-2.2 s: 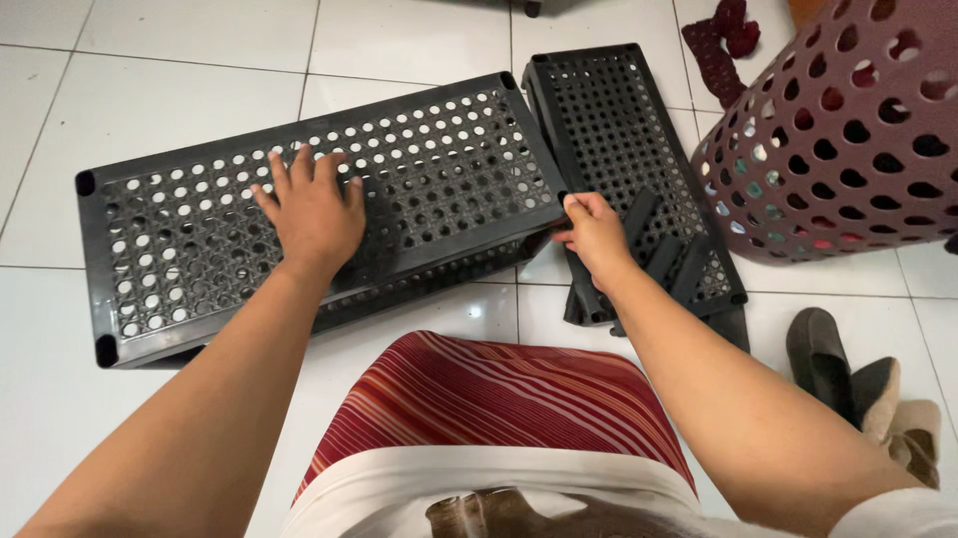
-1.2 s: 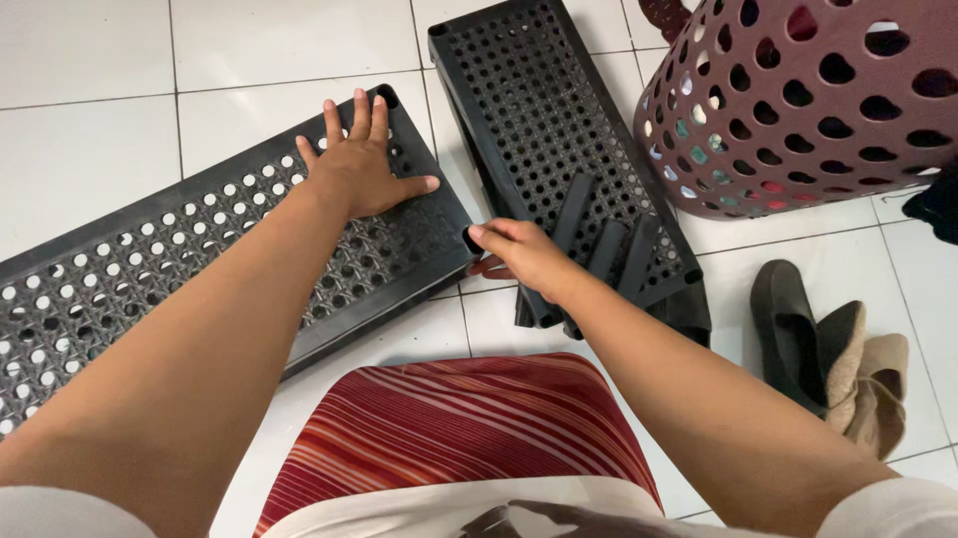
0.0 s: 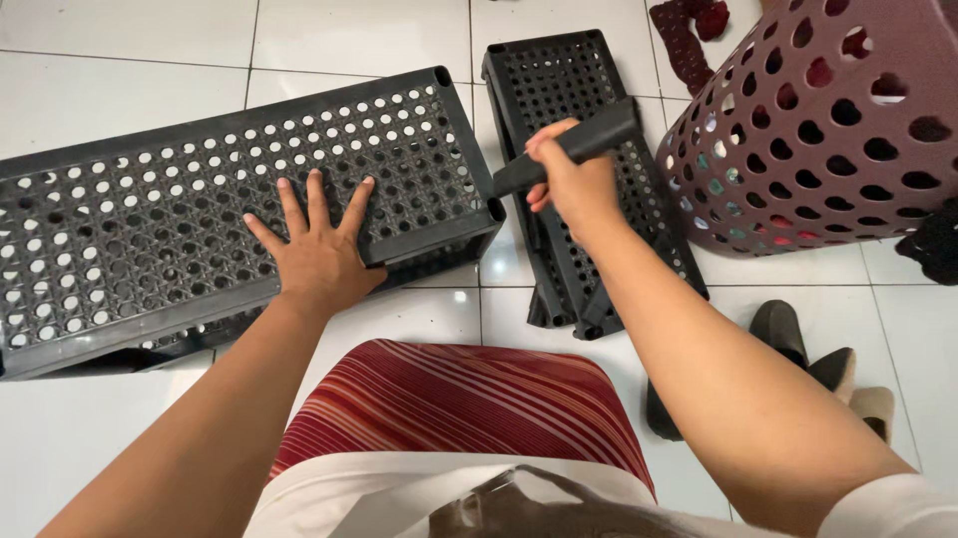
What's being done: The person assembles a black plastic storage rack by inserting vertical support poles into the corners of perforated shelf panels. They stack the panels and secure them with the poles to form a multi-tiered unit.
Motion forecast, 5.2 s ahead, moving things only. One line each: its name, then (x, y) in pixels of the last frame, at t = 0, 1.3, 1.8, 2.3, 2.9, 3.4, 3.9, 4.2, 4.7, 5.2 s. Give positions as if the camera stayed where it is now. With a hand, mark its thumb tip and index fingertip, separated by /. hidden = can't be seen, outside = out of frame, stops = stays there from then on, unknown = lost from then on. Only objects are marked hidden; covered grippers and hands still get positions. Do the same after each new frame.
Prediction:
black plastic support pole: (566, 148) (518, 179) (498, 179) (508, 187) (517, 219) (509, 212) stops
black plastic support pole: (597, 309) (597, 309) (597, 309) (621, 276) (541, 62) (470, 59) (448, 41) (451, 17) (445, 14) (450, 76)
left hand: (386, 279)/(366, 182) (525, 162)/(526, 176) (506, 151)/(512, 172) (512, 161)/(506, 191) (513, 197)/(501, 199) (404, 113)/(418, 141) (451, 13)/(456, 51) (449, 19)/(462, 53) (452, 26)/(469, 61) (442, 4)/(435, 29)
right hand: (536, 147)/(535, 146) (493, 205)/(501, 196) (560, 249)/(575, 218) (601, 274)/(640, 275) (552, 46)/(550, 74) (467, 75)/(473, 76) (435, 101)/(444, 94) (426, 109)/(440, 94) (424, 125)/(438, 106) (441, 136)/(447, 114)

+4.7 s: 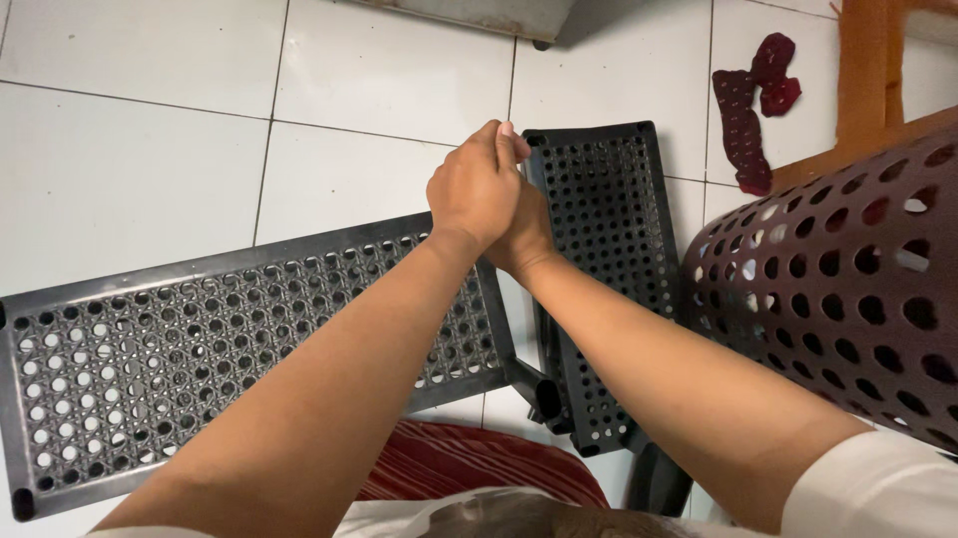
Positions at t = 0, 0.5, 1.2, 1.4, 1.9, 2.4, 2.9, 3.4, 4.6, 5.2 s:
black perforated rack base: (254, 348) (254, 348) (260, 362) (259, 352) (306, 319) (320, 319) (311, 349) (355, 324) stops
black plastic support pole: (506, 179) (502, 242) (458, 185) stops
black plastic support pole: outside outside outside outside outside (680, 522) outside outside outside outside
left hand: (507, 126)/(519, 159) (500, 111)/(486, 117) (109, 347)/(19, 340) (61, 400)/(3, 414) (133, 422)/(141, 457) (160, 384)/(178, 415) (164, 382)/(177, 415) (97, 456)/(119, 438) (179, 506)/(241, 488) (186, 519)/(244, 499)
right hand: (458, 206)/(476, 183) (476, 229)/(485, 198) (541, 326)/(533, 327) (532, 302)/(533, 298) (580, 309)/(608, 272) (638, 406)/(697, 401) (489, 365)/(476, 361) (245, 478)/(266, 450) (204, 534)/(222, 519) (227, 507)/(242, 500)

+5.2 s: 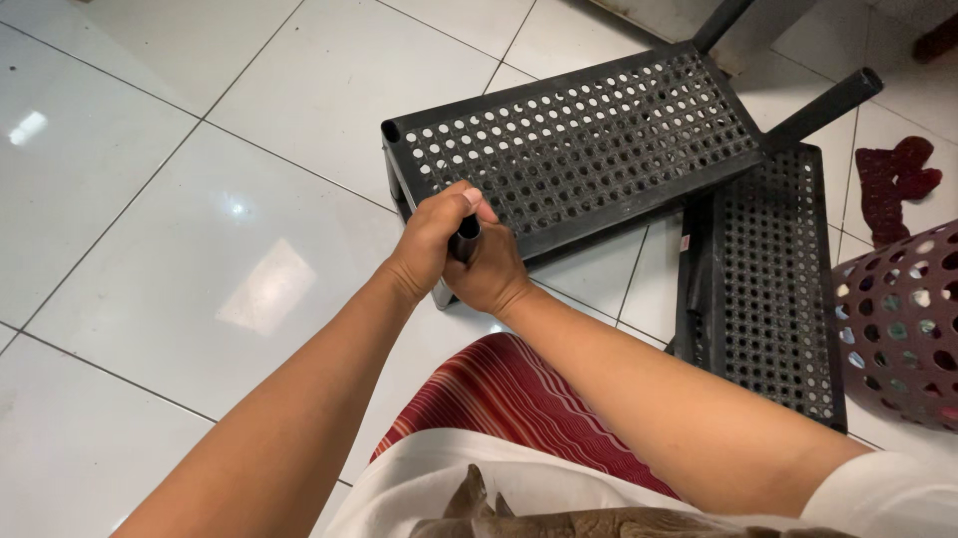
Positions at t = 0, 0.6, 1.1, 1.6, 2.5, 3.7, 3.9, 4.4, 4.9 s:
black perforated shelf panel: (771, 284) (771, 284) (771, 284) (771, 284) (810, 249) (815, 277) stops
black plastic support pole: (465, 242) (460, 244) (430, 191) (430, 191) (430, 191) (430, 191) (430, 191) (468, 287) (519, 326)
black plastic support pole: hidden hidden hidden hidden (700, 261) (615, 140) (609, 159) (544, 164) (437, 160)
left hand: (472, 197)/(488, 222) (471, 193)/(493, 204) (591, 170)/(574, 154) (585, 227)/(603, 198) (576, 244)/(571, 189) (581, 207)/(546, 155) (439, 97)/(401, 90) (438, 262)/(425, 253) (371, 149)/(383, 172)
right hand: (443, 251)/(452, 253) (484, 275)/(485, 229) (638, 294)/(640, 285) (685, 317)/(694, 305) (685, 293)/(690, 312) (604, 156)/(588, 169) (608, 149)/(594, 168) (541, 155)/(541, 158) (417, 166)/(430, 179)

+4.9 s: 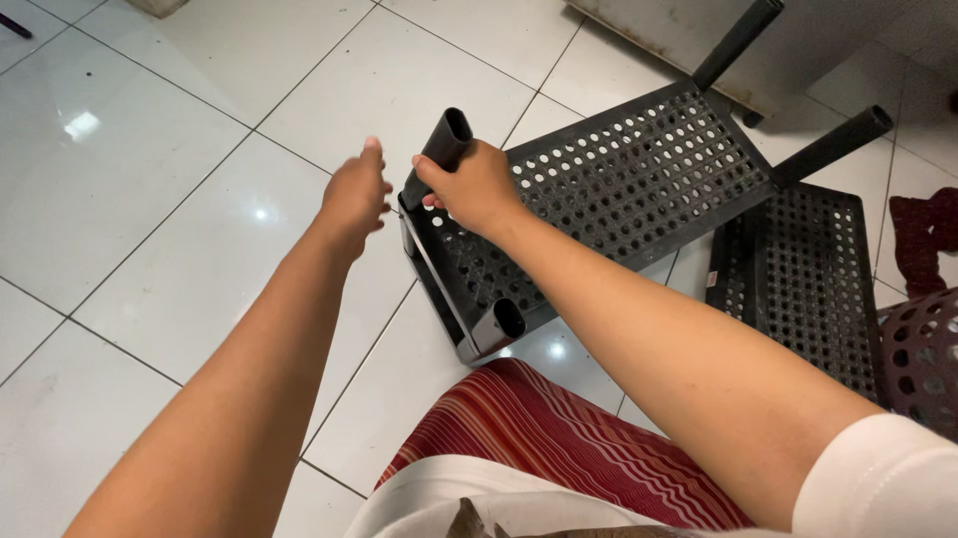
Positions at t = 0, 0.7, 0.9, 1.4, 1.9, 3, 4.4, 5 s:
black perforated rack base: (599, 202) (599, 202) (599, 202) (599, 202) (601, 201) (600, 154) (574, 157) (574, 157)
black perforated shelf panel: (816, 291) (816, 291) (816, 291) (816, 291) (816, 291) (800, 298) (846, 299) (832, 305)
black plastic support pole: (436, 157) (409, 172) (408, 167) (378, 153) (439, 50) stops
left hand: (372, 143)/(385, 167) (398, 106)/(436, 151) (394, 106)/(434, 149) (336, 59)/(339, 75) (415, 265)/(438, 287) (623, 252)/(626, 193) (605, 241)/(629, 203) (603, 238)/(627, 197)
right hand: (414, 160)/(427, 174) (396, 178)/(418, 166) (397, 177)/(418, 156) (577, 195)/(598, 181) (647, 224)/(642, 228) (702, 361)/(710, 356) (716, 335)/(754, 299) (776, 332)/(736, 350)

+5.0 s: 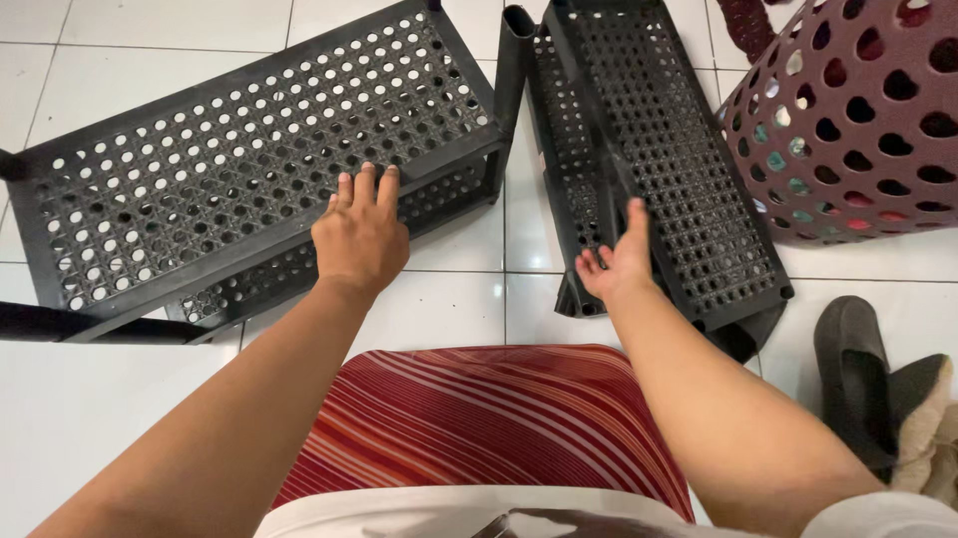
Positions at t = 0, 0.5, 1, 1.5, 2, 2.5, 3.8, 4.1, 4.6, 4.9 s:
black perforated shelf panel: (666, 161) (666, 151) (729, 35) outside (164, 39) (137, 53) (97, 168) (125, 190) (157, 194) (164, 197)
left hand: (390, 222)/(390, 167) (415, 243)/(389, 170) (356, 95)/(353, 101) (209, 11)/(292, 25) (154, 127)/(173, 130) (186, 127)/(201, 125) (152, 241)/(161, 229) (170, 264)/(180, 248) (231, 275)/(283, 317) (276, 231)/(288, 305)
right hand: (636, 210)/(619, 241) (702, 182)/(692, 177) (732, 44)/(710, 37) (449, 47)/(433, 56) (499, 172)/(517, 148) (497, 150)/(496, 161) (456, 92)/(444, 85) (454, 106)/(444, 104) (467, 111)/(457, 136) (471, 122)/(464, 142)

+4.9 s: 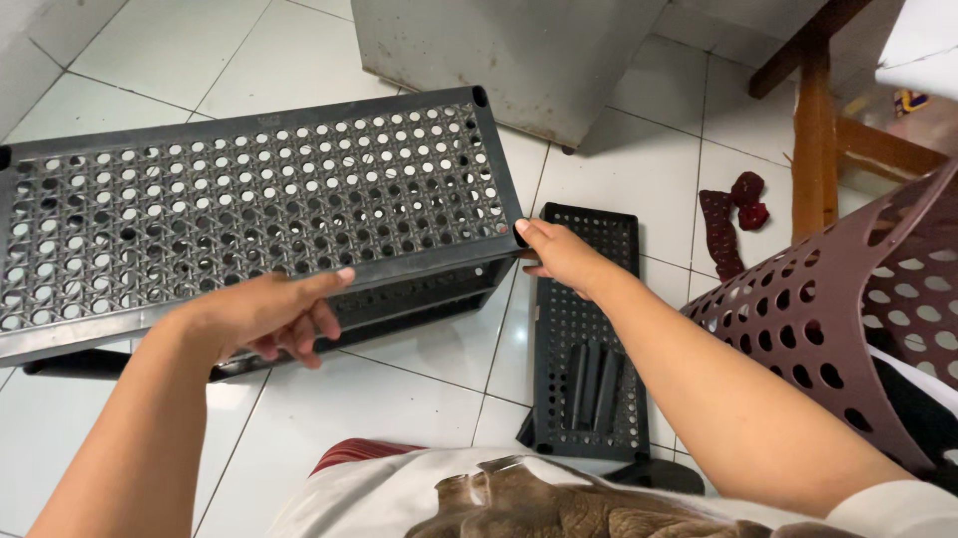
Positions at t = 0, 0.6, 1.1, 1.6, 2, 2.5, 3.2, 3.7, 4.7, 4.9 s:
black perforated rack base: (397, 306) (397, 306) (397, 306) (397, 306) (397, 306) (226, 332) (332, 326) (327, 321) (326, 329) (326, 329)
black perforated shelf panel: (254, 217) (295, 216) (353, 229) (337, 213) (310, 209) (298, 211) (342, 209) (339, 200) (345, 224) (345, 225)
left hand: (347, 274)/(328, 338) (491, 106)/(466, 82) (488, 123)/(461, 126) (503, 129)/(473, 99) (484, 282)/(507, 209) (514, 268)/(537, 201) (109, 241)/(151, 297) (110, 242)/(155, 296) (153, 223)/(125, 191) (151, 223)/(123, 187)
right hand: (520, 222)/(507, 233) (520, 254)/(513, 260) (519, 256)/(510, 251) (520, 265)/(510, 257) (532, 229)/(521, 201) (572, 212)/(561, 194) (402, 214)/(395, 183) (330, 257)/(322, 219) (384, 211)/(394, 165) (384, 212)/(394, 166)

